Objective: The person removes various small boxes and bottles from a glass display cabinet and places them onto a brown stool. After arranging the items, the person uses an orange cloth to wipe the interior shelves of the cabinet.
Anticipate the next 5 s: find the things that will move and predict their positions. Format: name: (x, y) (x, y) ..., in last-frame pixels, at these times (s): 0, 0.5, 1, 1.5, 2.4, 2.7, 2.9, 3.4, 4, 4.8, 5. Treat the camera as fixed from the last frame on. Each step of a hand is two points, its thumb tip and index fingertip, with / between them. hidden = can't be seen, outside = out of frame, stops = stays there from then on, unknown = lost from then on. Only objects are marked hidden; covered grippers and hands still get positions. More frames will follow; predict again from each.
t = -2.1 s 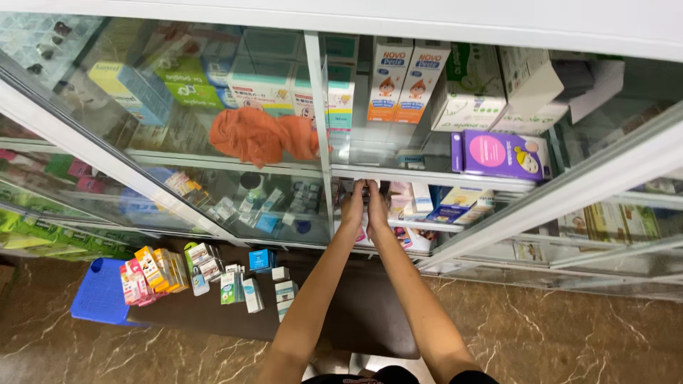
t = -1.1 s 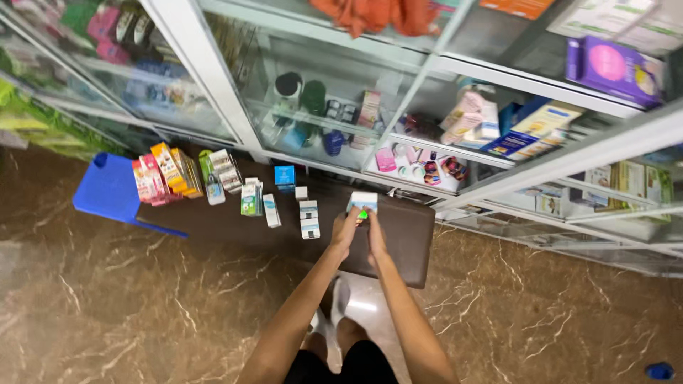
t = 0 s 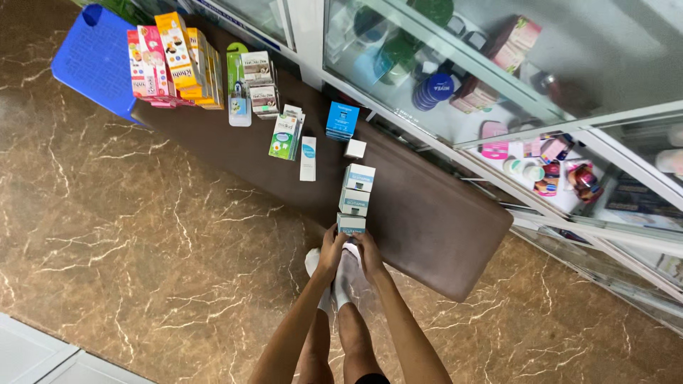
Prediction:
stack of white and teal boxes: (351, 224) (352, 219) (350, 249) stops
bunch of pink tubes: outside outside outside outside outside outside (681, 153) (679, 167) (642, 203) (422, 238) (407, 230)
left hand: (345, 232)/(343, 222) (344, 225)/(339, 215) (344, 227)/(329, 206) (428, 266)/(423, 212) outside/(682, 272) outside outside outside outside (436, 262)/(422, 218) (399, 239)/(388, 203)
right hand: (357, 233)/(351, 225) (355, 226)/(352, 216) (374, 231)/(381, 220) (491, 262)/(484, 225) outside outside outside outside outside (449, 260)/(445, 243) (420, 239)/(419, 225)

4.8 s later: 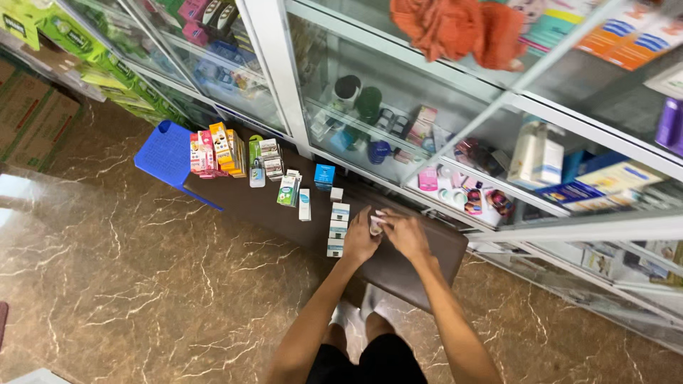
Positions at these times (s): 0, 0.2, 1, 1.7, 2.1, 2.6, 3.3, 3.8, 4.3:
bunch of pink tubes: (376, 224) (369, 223) (364, 215) stops
stack of long white Dexeryl boxes: (537, 155) (537, 155) (537, 155) (537, 155) (537, 155) (537, 155) (537, 155) (525, 166) (526, 172)
left hand: (380, 232)/(368, 205) (362, 227)/(353, 204) (342, 224)/(338, 215) (334, 234)/(327, 224) (332, 234)/(325, 224) (356, 196)/(354, 187) (509, 216)/(521, 188) (532, 197)/(557, 164) (534, 188)/(563, 163)
right hand: (383, 225)/(381, 217) (372, 222)/(370, 213) (366, 222)/(363, 217) (365, 222)/(367, 219) (366, 225)/(367, 214) (395, 208)/(400, 196) (524, 218)/(533, 206) (528, 204)/(538, 193) (534, 206)/(533, 194)

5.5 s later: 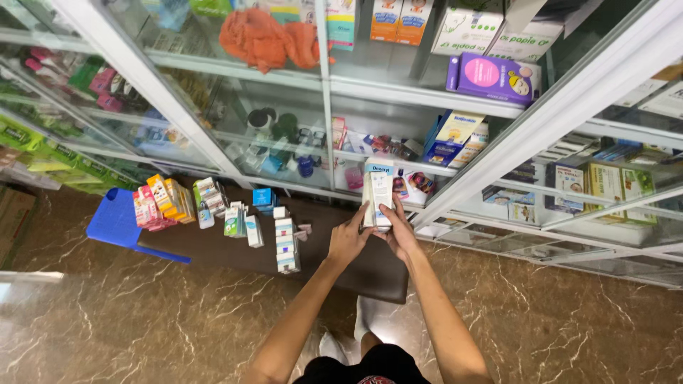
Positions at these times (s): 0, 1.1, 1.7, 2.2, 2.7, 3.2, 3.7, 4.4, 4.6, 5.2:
stack of long white Dexeryl boxes: (379, 194) (328, 242) (324, 234) (325, 233) (322, 239) stops
dark blue boxes: (441, 151) (441, 151) (441, 151) (441, 151) (441, 151) (441, 151) (441, 151) (441, 151) (439, 151) (418, 155)
cream box with blue lettering: (460, 127) (460, 127) (460, 127) (460, 127) (460, 127) (460, 127) (460, 127) (455, 132) (451, 135) (435, 135)
left hand: (374, 229)/(365, 200) (329, 271)/(315, 254) (322, 254)/(315, 242) (321, 256)/(313, 243) (316, 254)/(305, 249) (317, 243)/(315, 232) (378, 221)/(370, 201) (447, 158)/(428, 112) (445, 153)/(434, 116) (430, 159)/(421, 124)
right hand: (384, 208)/(392, 194) (330, 256)/(339, 241) (325, 244)/(335, 234) (323, 244)/(331, 235) (331, 238)/(338, 232) (365, 234)/(361, 225) (422, 222)/(421, 210) (457, 150)/(489, 125) (456, 138)/(488, 117) (442, 135)/(457, 114)

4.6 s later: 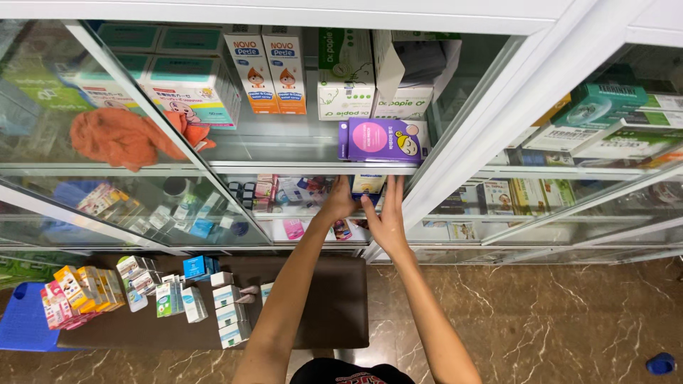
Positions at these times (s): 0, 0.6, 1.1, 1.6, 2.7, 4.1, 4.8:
dark blue boxes: (365, 198) (342, 206) (286, 241) (270, 274) (286, 285) (294, 275) (287, 281)
cream box with blue lettering: (368, 185) (351, 188) (296, 242) (293, 309) (288, 306) (298, 291) (291, 297)
left hand: (368, 203)/(349, 166) (352, 214)/(336, 177) (291, 266)/(270, 230) (273, 302)/(255, 269) (288, 300)/(272, 274) (293, 275)/(285, 262) (261, 275)/(268, 267)
right hand: (364, 197)/(392, 170) (348, 197)/(359, 173) (290, 255)/(302, 224) (292, 322)/(293, 297) (289, 311)/(294, 291) (298, 296)/(306, 281) (309, 271)/(305, 267)

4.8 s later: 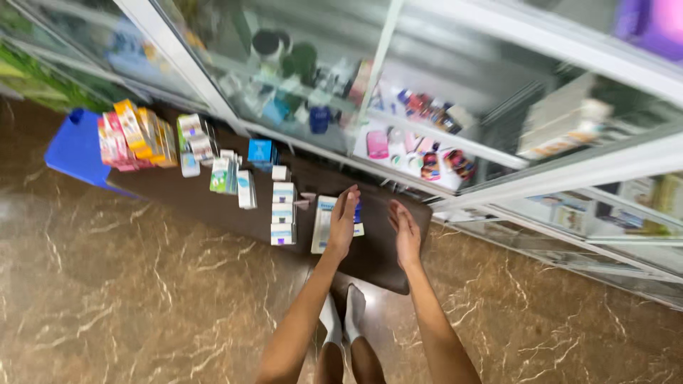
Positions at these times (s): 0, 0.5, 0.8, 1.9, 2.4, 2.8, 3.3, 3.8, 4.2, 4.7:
bunch of narrow white and orange boxes: (563, 119) (563, 119) (563, 119) (575, 140) (521, 142) (441, 186) (398, 208) (380, 209) (376, 209) (389, 236)
left hand: (351, 197)/(356, 189) (426, 207)/(430, 187) (487, 211)/(480, 171) (552, 160)/(571, 113) (500, 176)/(546, 102) (439, 220)/(468, 161) (395, 233)/(404, 189) (378, 228)/(382, 195) (374, 237)/(379, 200) (379, 202)/(374, 185)
right hand: (402, 212)/(394, 204) (484, 216)/(468, 196) (525, 211)/(516, 193) (532, 165)/(544, 153) (502, 173)/(473, 175) (438, 209)/(423, 214) (409, 206)/(395, 206) (389, 208)/(379, 213) (382, 212)/(381, 213) (407, 196)/(392, 188)

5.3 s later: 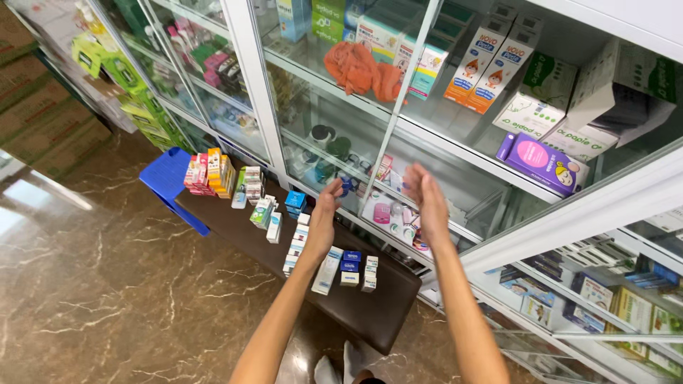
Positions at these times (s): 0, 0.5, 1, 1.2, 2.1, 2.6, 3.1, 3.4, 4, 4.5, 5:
orange cloth: (363, 71) (363, 71) (389, 83) (422, 96) (468, 231) (452, 229) (448, 238) (430, 253) (383, 232) stops
left hand: (327, 196)/(338, 179) (323, 174)/(337, 162) (345, 159)/(354, 154) (384, 166)/(382, 152) (456, 251)/(456, 219) (420, 269)/(431, 250) (405, 267)/(417, 243) (399, 282)/(417, 261) (385, 234)/(389, 197) (379, 237)/(388, 211) (374, 222)/(377, 209)
right hand: (428, 176)/(415, 165) (415, 108)/(409, 79) (428, 108)/(427, 103) (464, 119)/(464, 116) (555, 174)/(541, 169) (518, 162)/(505, 157) (514, 209)/(494, 210) (514, 196)/(506, 205) (414, 235)/(404, 223) (403, 247)/(402, 228) (407, 243)/(413, 226)

